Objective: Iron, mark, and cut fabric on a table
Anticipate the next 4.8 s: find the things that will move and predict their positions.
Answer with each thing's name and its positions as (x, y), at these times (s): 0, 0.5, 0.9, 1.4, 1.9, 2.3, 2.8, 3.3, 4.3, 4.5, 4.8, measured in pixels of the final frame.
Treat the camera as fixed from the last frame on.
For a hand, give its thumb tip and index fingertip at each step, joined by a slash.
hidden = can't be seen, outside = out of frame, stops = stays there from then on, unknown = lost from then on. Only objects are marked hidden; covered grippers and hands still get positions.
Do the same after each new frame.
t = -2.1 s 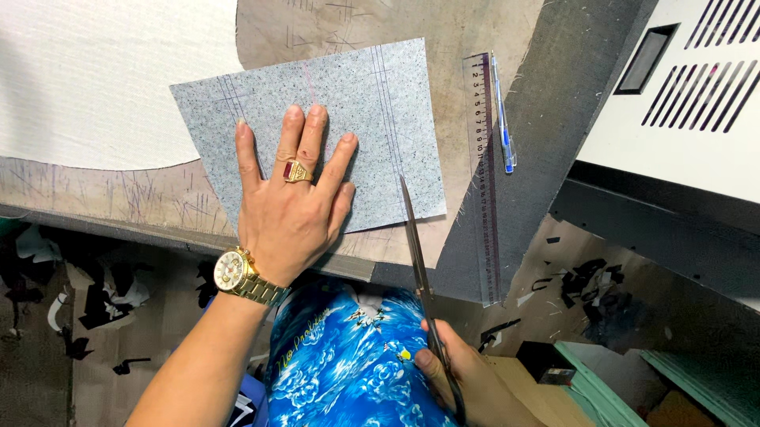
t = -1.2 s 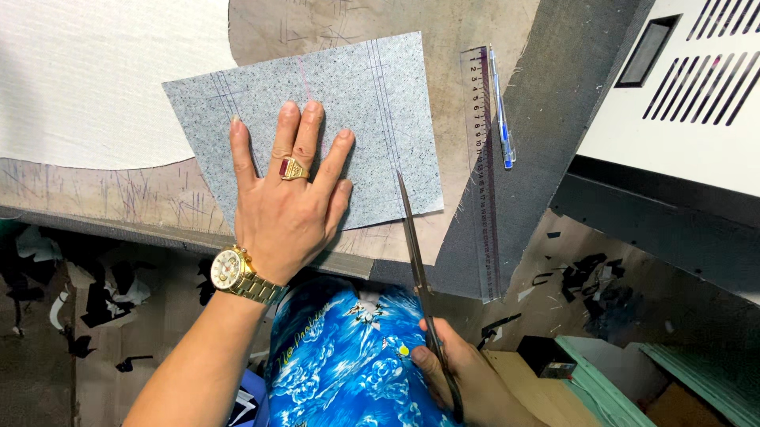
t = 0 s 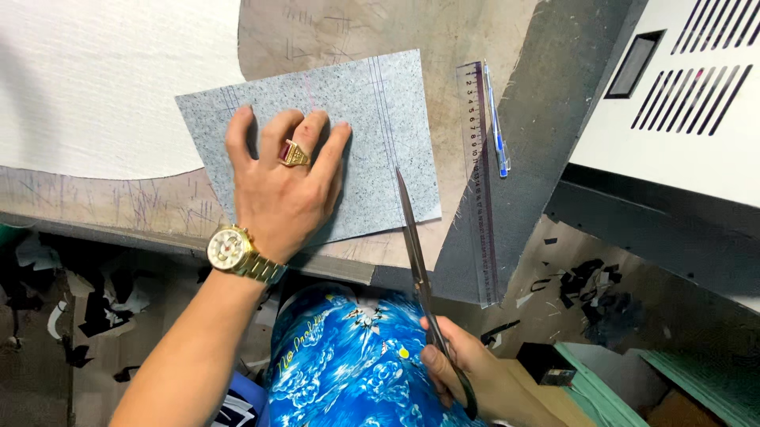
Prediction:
large black tailor scissors: (423, 285) (415, 266) (412, 265) (412, 265) (413, 265) (410, 238) (407, 229) (408, 225) (401, 205) (399, 195) (399, 191)
left hand: (338, 151)/(344, 127) (337, 151)/(341, 125) (336, 150)/(341, 126) (337, 148)/(340, 125) (338, 149)/(341, 125) (339, 135)/(342, 106) (340, 131)/(346, 101) stops
right hand: (422, 350)/(410, 328) (407, 332)/(405, 306) (404, 332)/(400, 314) (402, 332)/(401, 317) (410, 333)/(403, 306) (405, 308)/(401, 282) (398, 301)/(397, 283) (402, 299)/(397, 280) (393, 282)/(394, 279) (391, 274)/(392, 269) (390, 269)/(394, 266)

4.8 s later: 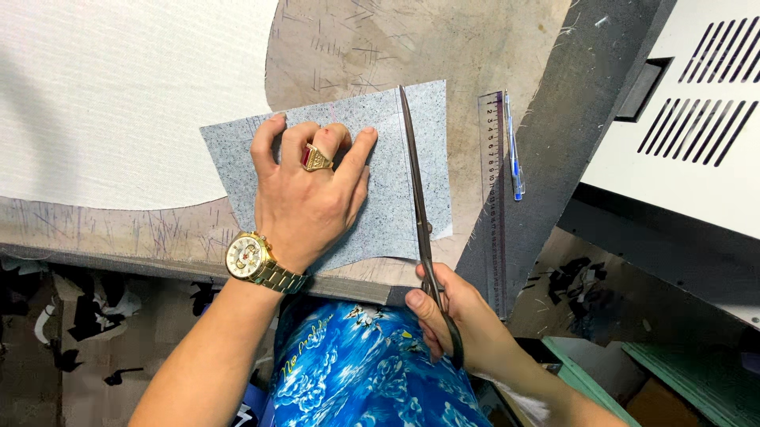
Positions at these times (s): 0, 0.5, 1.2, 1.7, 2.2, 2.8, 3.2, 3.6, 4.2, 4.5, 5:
large black tailor scissors: (424, 227) (431, 242) (489, 288) (475, 301) (418, 136) (423, 164) stops
grey speckled fabric sheet with pen lines: (336, 177) (325, 185) (352, 256) (379, 231) (424, 206) stops
left hand: (364, 159)/(371, 131) (351, 149)/(365, 130) (313, 251)/(351, 225) (358, 259)/(361, 227) (292, 347)/(301, 330) outside outside outside outside outside outside
right hand: (407, 294)/(408, 288) (417, 302)/(413, 290) (463, 338)/(452, 307) (455, 350)/(452, 308) (409, 206)/(430, 185) outside outside outside outside outside outside

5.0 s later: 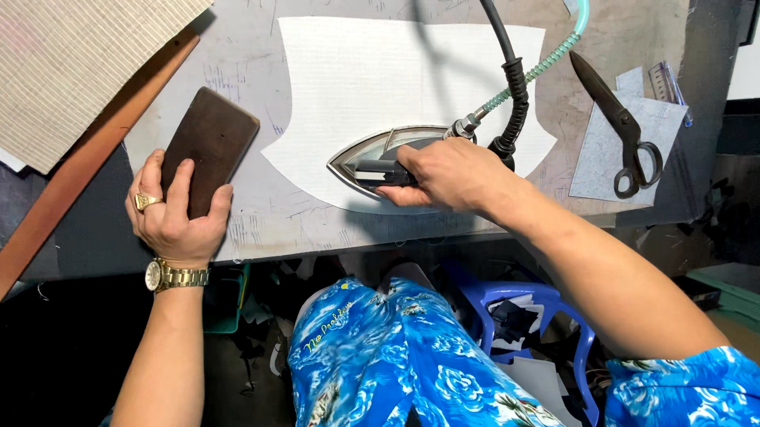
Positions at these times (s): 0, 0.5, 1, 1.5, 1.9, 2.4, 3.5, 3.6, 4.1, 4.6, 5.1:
steam iron with black handle: (410, 167) (413, 178) (416, 193) (413, 199) (429, 210) (429, 210) (460, 263) (497, 265) (416, 140) (418, 175) (419, 196)
dark brown rectangular pressing block: (207, 152) (208, 151) (209, 150) (206, 163) (230, 185) (230, 185) (409, 170) (400, 222) (262, 136) stops
left hand: (224, 181)/(190, 164) (224, 180)/(191, 164) (225, 181)/(191, 164) (217, 207)/(186, 179) (490, 289)/(491, 277) (555, 266)/(551, 256) (395, 202)/(414, 169) (389, 244)/(410, 216) (286, 171)/(262, 134) (274, 175)/(259, 139) (267, 170)/(258, 137)
right hand: (383, 196)/(422, 173) (386, 210)/(426, 187) (386, 232)/(431, 205) (384, 241)/(423, 211) (608, 192)/(611, 183) (620, 179)/(625, 166) (449, 300)/(476, 274) (495, 282)/(499, 257) (388, 166)/(427, 151) (391, 205)/(429, 192) (384, 234)/(426, 206)

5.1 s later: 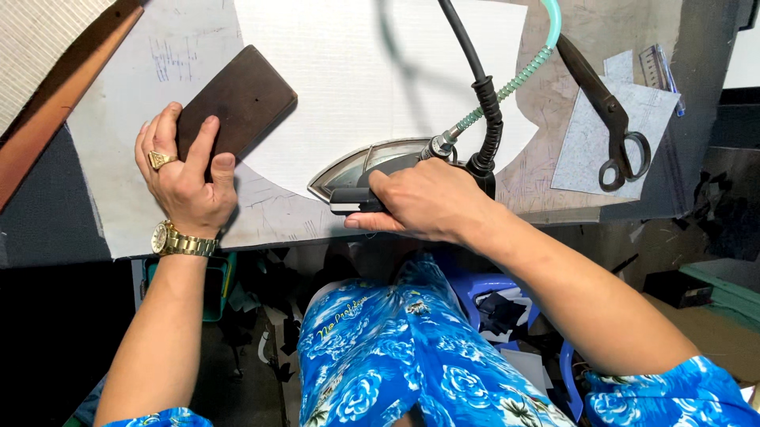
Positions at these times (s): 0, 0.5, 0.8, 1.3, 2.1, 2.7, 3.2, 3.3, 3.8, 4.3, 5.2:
large black tailor scissors: (610, 113) (610, 113) (601, 115) (630, 168) (626, 253) (612, 247) stops
grey speckled fabric sheet with pen lines: (613, 138) (613, 138) (613, 138) (593, 148) (553, 158) stops
left hand: (223, 155)/(216, 119) (200, 218)/(176, 187) (484, 266)/(490, 255) (559, 197)/(573, 178) (554, 199)/(560, 181) stops
right hand: (351, 225)/(399, 197) (501, 205)/(513, 184) (613, 168)/(615, 151) (655, 215)/(630, 195) (652, 291)/(611, 272) (632, 285)/(596, 269) (632, 288)/(599, 277) (633, 288)/(598, 276) (625, 290)/(597, 275) stops

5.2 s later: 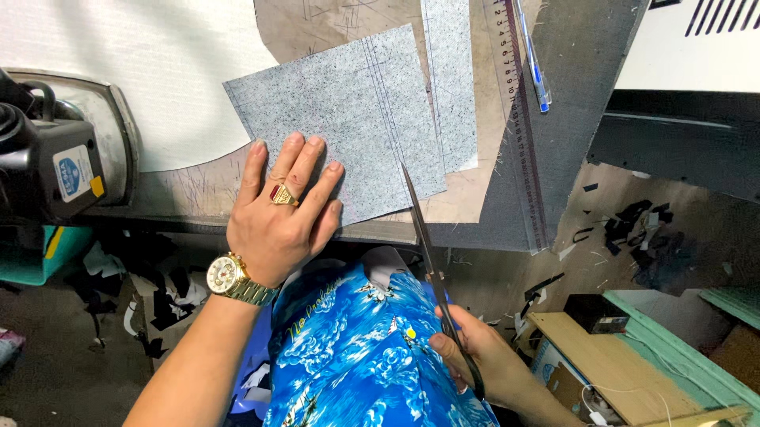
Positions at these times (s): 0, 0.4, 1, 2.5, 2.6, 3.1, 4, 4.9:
large black tailor scissors: (435, 275) (430, 253) (427, 248) (422, 220) (421, 220) (418, 201) (413, 181) (412, 181)
right hand: (434, 338)/(429, 308) (430, 317)/(425, 284) (422, 313)/(418, 291) (415, 288)/(412, 263) (417, 288)/(412, 264) (410, 267)/(405, 246) (406, 250)/(402, 239) (404, 249)/(404, 240)

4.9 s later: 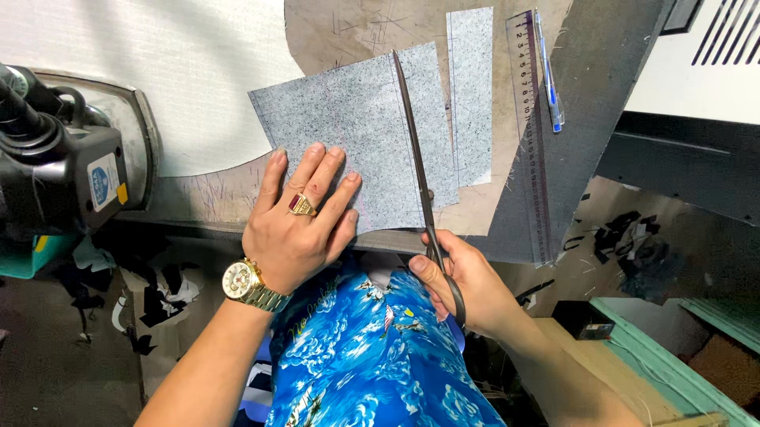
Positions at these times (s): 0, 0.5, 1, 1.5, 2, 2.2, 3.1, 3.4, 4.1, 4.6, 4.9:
large black tailor scissors: (425, 196) (461, 227) (472, 294) (498, 146) (492, 121) stops
grey speckled fabric sheet with pen lines: (356, 141) (341, 152) (361, 144) (409, 141) stops
steam iron with black handle: (59, 152) (59, 152) (59, 152) (59, 152) (59, 152) (67, 133) (246, 213) (117, 90) (57, 18) (76, 26) (48, 22)
left hand: (354, 205)/(359, 178) (341, 215)/(342, 188) (337, 207)/(339, 183) (366, 263)/(388, 247) outside outside outside outside outside outside outside
right hand: (413, 261)/(411, 251) (453, 287)/(440, 266) (465, 349)/(455, 318) (459, 216)/(497, 187) (242, 243)/(245, 224) outside (89, 265)/(175, 227) outside/(23, 103) outside outside outside

